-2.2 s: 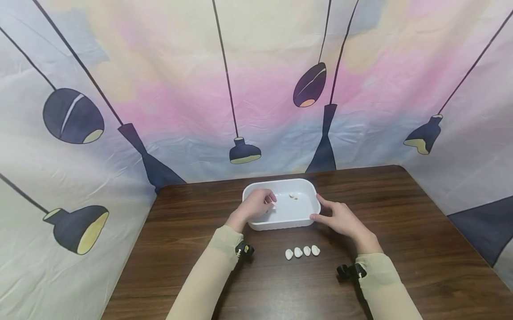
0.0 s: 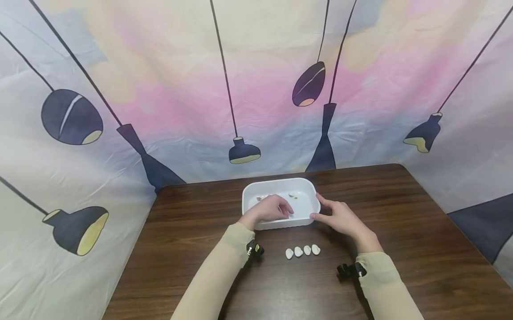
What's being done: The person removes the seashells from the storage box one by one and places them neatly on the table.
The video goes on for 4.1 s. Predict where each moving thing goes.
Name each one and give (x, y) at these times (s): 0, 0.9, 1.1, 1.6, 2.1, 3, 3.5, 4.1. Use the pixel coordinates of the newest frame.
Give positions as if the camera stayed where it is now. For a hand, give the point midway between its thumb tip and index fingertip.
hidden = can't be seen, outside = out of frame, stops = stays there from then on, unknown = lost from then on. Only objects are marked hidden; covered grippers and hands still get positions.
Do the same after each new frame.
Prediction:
rounded white seashell: hidden (285, 212) (284, 212) (284, 213) (284, 212) (275, 202) (273, 219) (279, 245)
left hand: (283, 217) (280, 215) (279, 215) (279, 216) (279, 215) (272, 205) (271, 222) (275, 249)

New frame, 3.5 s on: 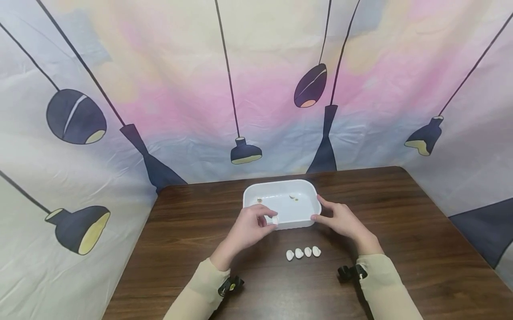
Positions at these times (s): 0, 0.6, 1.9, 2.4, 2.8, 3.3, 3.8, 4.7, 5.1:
rounded white seashell: (274, 220) (280, 246) (280, 255) stops
left hand: (272, 223) (275, 249) (275, 260) (275, 260) (275, 260) (276, 255) (287, 215) (278, 221) (300, 217)

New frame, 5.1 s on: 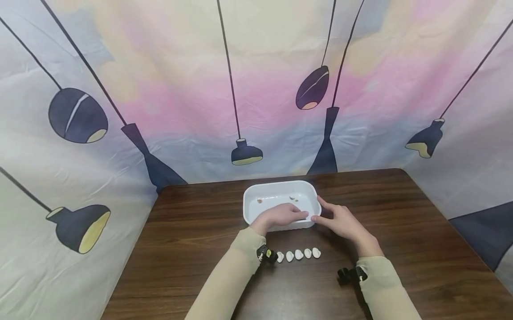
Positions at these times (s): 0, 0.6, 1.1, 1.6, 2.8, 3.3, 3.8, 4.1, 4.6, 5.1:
narrow cream and brown seashell: (292, 197) (292, 197) (292, 197) (292, 197) (290, 196) (288, 197) (286, 196) (283, 195) (270, 201) (255, 211)
left hand: (300, 218) (299, 214) (272, 209) (263, 199) (282, 198) (282, 202) (282, 198) (280, 196) (268, 202) (253, 216)

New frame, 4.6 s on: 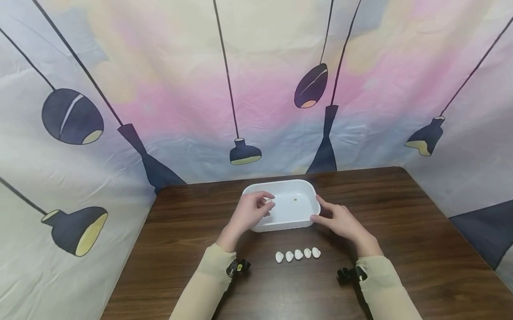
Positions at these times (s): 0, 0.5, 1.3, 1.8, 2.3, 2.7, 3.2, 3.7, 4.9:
narrow cream and brown seashell: (269, 201) (253, 212) (264, 246) (269, 255) stops
left hand: (267, 202) (252, 216) (261, 253) (267, 263) (265, 265) (265, 265) (264, 263) stops

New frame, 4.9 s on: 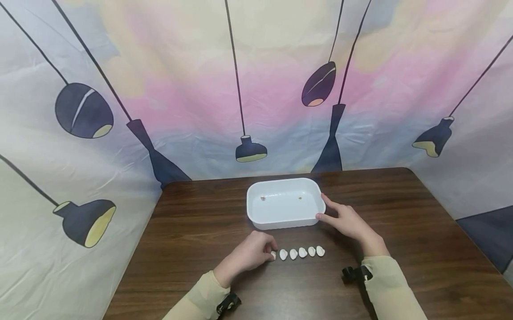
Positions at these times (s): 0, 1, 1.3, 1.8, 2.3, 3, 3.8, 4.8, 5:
left hand: (269, 256) (270, 232) (267, 209) (292, 204) (292, 198) (295, 202) stops

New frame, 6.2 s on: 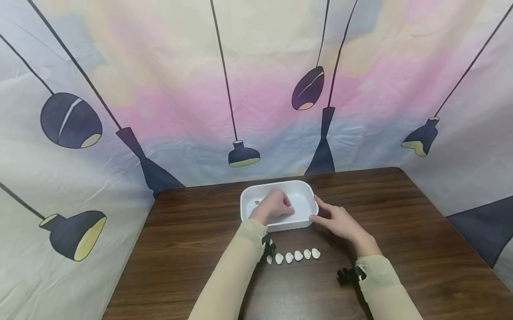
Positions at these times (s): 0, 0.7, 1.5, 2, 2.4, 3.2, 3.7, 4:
small white seashell with a brown spot: (289, 208) (287, 200) (282, 210) (268, 237) (261, 246) (260, 260) stops
left hand: (285, 212) (282, 202) (277, 213) (263, 241) (256, 251) (256, 265) stops

